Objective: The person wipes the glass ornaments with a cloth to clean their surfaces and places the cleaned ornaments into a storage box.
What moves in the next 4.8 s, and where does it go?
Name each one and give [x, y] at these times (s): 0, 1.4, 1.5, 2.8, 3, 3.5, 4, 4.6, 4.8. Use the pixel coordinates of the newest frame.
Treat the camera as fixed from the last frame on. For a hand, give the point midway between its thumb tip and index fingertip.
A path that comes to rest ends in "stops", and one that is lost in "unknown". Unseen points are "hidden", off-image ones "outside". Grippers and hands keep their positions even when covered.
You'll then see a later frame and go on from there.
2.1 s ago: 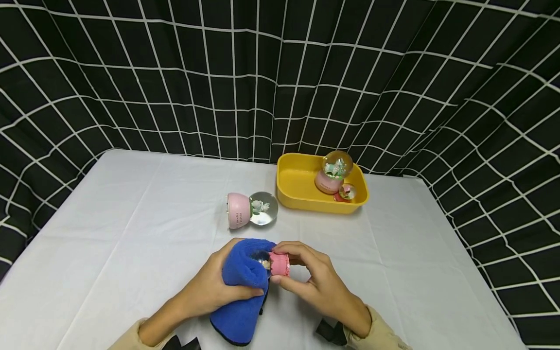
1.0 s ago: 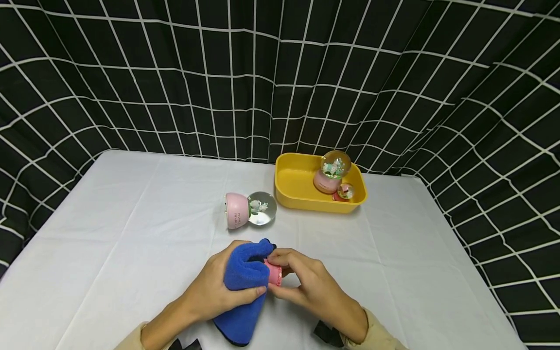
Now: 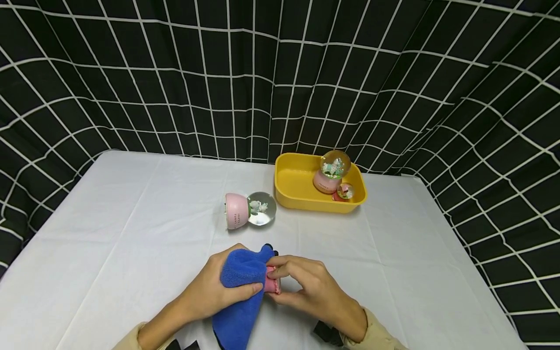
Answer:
blue cleaning cloth: [240, 295] [240, 291] [240, 290] [240, 287] [241, 283] [241, 288] [242, 294] [243, 293] [241, 288]
small snow globe with bright pink base: [269, 279] [267, 273] [267, 273] [274, 261] [275, 260] [277, 260] [280, 258] [280, 265] [279, 266]
right hand: [274, 287] [276, 278] [277, 277] [282, 265] [284, 263] [286, 258] [287, 258] [277, 262] [278, 264]

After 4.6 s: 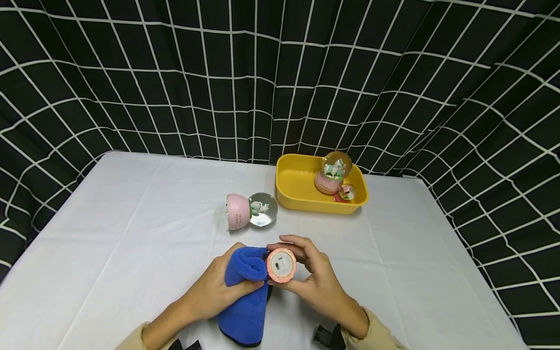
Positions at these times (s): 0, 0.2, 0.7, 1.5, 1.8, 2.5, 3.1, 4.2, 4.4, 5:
blue cleaning cloth: [244, 294] [243, 288] [238, 277] [239, 288] [235, 287] [234, 287] [234, 287] [239, 281] [245, 285] [242, 290]
small snow globe with bright pink base: [281, 265] [280, 266] [276, 262] [271, 269] [270, 270] [269, 271] [270, 271] [273, 264] [274, 267] [273, 271]
left hand: [266, 270] [264, 265] [249, 249] [262, 260] [256, 259] [252, 253] [253, 257] [254, 254] [265, 259] [263, 265]
right hand: [279, 262] [280, 265] [279, 261] [274, 271] [273, 273] [275, 271] [278, 267] [279, 266] [277, 272] [276, 277]

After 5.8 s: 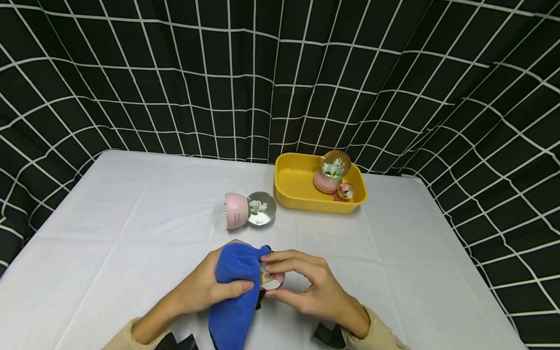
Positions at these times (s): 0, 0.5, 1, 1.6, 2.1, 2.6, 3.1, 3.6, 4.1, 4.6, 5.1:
blue cleaning cloth: [236, 294] [233, 290] [238, 289] [239, 292] [239, 292] [241, 287] [238, 289] [237, 290] [236, 278] [235, 289] [238, 300]
small snow globe with bright pink base: [269, 275] [268, 277] [269, 269] [271, 275] [272, 272] [272, 270] [270, 273] [270, 277] [274, 269] [309, 217] [321, 191]
left hand: [260, 270] [257, 265] [261, 267] [260, 271] [260, 269] [260, 271] [258, 264] [255, 263] [246, 248] [250, 267] [258, 289]
right hand: [273, 284] [273, 287] [274, 273] [273, 278] [277, 277] [276, 273] [277, 277] [280, 285] [285, 275] [318, 219] [329, 191]

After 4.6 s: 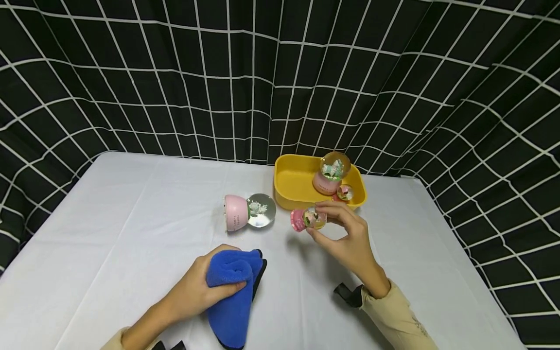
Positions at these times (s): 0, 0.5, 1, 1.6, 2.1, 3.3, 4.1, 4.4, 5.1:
blue cleaning cloth: [235, 293] [238, 303] [237, 302] [235, 296] [229, 286] [212, 268] [201, 256] stops
small snow globe with bright pink base: [309, 219] [321, 193] [325, 192] [325, 194] [321, 195] stops
large snow globe with pale pink base: [249, 212] [249, 212] [249, 212] [249, 212] [249, 212] [249, 211] [244, 217] [250, 227] [268, 241]
left hand: [250, 270] [258, 292] [256, 288] [251, 276] [241, 262] [220, 245] [208, 235] stops
right hand: [318, 221] [329, 192] [330, 189] [331, 190] [326, 189] [259, 203] [239, 219] [240, 232] [272, 252]

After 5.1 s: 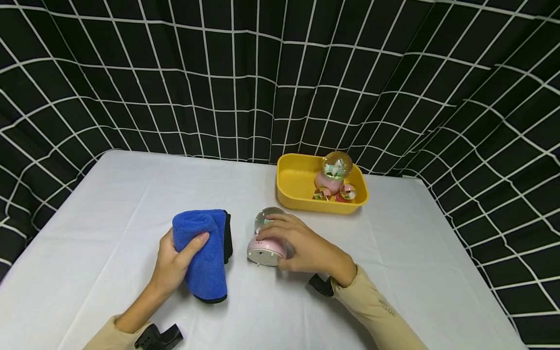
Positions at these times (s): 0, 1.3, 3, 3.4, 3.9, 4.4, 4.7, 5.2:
blue cleaning cloth: [204, 252] [203, 245] [225, 272] [225, 277] [215, 277] [222, 268] [223, 269] [218, 272]
large snow globe with pale pink base: [270, 238] [301, 228] [270, 261] [267, 263] [266, 269] [266, 258] stops
left hand: [210, 230] [203, 229] [231, 251] [244, 251] [230, 250] [238, 247] [240, 246] [235, 247]
right hand: [274, 250] [312, 233] [282, 264] [279, 265] [280, 270] [281, 263] stops

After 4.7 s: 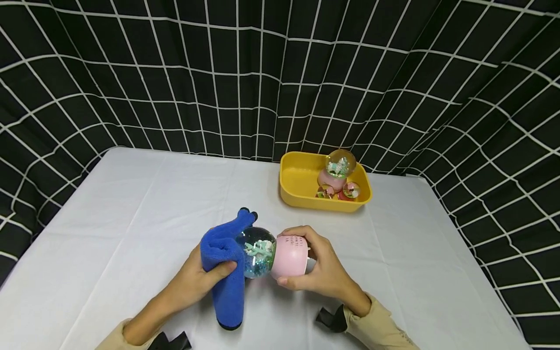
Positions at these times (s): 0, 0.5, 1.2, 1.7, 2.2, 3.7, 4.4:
blue cleaning cloth: [227, 266] [222, 269] [218, 282] [228, 270] [218, 279] [230, 267] [223, 283]
large snow globe with pale pink base: [271, 254] [272, 253] [262, 273] [268, 263] [264, 273] [269, 261] [261, 278]
left hand: [244, 244] [239, 245] [239, 253] [247, 252] [241, 247] [251, 254] [247, 252]
right hand: [286, 258] [286, 257] [277, 276] [281, 268] [278, 277] [282, 265] [274, 284]

